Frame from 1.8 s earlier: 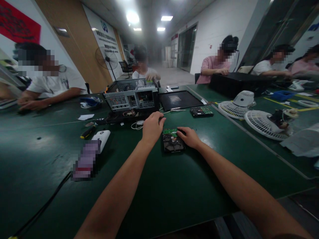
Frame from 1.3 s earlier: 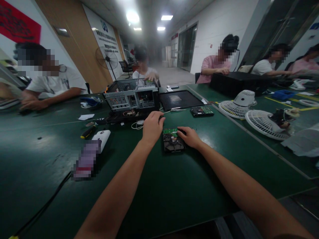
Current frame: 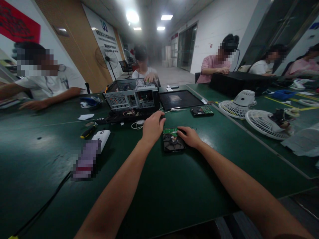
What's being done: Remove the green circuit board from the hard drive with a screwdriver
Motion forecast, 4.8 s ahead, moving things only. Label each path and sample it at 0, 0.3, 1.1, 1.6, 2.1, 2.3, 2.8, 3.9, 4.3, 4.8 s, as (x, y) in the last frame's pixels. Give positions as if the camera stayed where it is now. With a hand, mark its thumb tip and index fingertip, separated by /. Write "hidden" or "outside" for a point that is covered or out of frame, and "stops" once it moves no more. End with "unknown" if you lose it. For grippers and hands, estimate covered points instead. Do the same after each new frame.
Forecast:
black hard drive with green circuit board: (173, 140) (174, 139) (174, 140) (174, 141) (174, 141) (174, 141) (174, 141) (174, 141) (173, 141) (166, 143)
right hand: (178, 131)/(177, 128) (178, 131)/(177, 128) (180, 129)/(178, 126) (199, 127)/(198, 127) (194, 128)/(194, 128) (193, 128)/(194, 129) (187, 129)/(187, 130) (182, 133)/(180, 133) (183, 136)/(181, 135) (178, 138)/(175, 137)

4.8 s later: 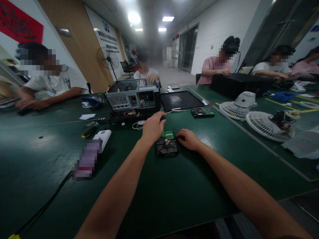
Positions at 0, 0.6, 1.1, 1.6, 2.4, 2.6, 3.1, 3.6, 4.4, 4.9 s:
small dark-handled screwdriver: (163, 119) (162, 118) (160, 117) (158, 117) (158, 116) (158, 117) (155, 117) (153, 120) (152, 121) (148, 119)
left hand: (165, 120)/(167, 115) (164, 120)/(165, 115) (161, 119)/(163, 114) (159, 118)/(160, 114) (160, 118)/(161, 114) (159, 118)/(160, 114) (157, 118)/(159, 114) (153, 122)/(156, 117) (152, 122)/(154, 118) (150, 120)/(151, 115)
right hand: (179, 139)/(176, 138) (185, 137)/(182, 136) (182, 137)/(182, 137) (178, 131)/(178, 132) (166, 131)/(167, 131) (166, 131)/(167, 131) (165, 130)/(164, 129) (163, 134)/(162, 130) (162, 133)/(161, 129) (164, 136)/(168, 132)

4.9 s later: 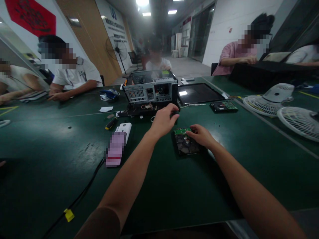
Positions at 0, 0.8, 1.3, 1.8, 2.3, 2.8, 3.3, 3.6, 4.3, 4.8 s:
small dark-handled screwdriver: (175, 114) (185, 115) (187, 118) (187, 118) (188, 119) (187, 119) (190, 120) stops
left hand: (177, 115)/(179, 111) (185, 112)/(187, 107) (187, 114)/(189, 109) (187, 115)/(189, 110) (189, 115)/(190, 111) (190, 115)/(190, 111) (190, 116)/(195, 112) (192, 117)/(195, 113) (190, 116)/(196, 112) (191, 117)/(198, 113)

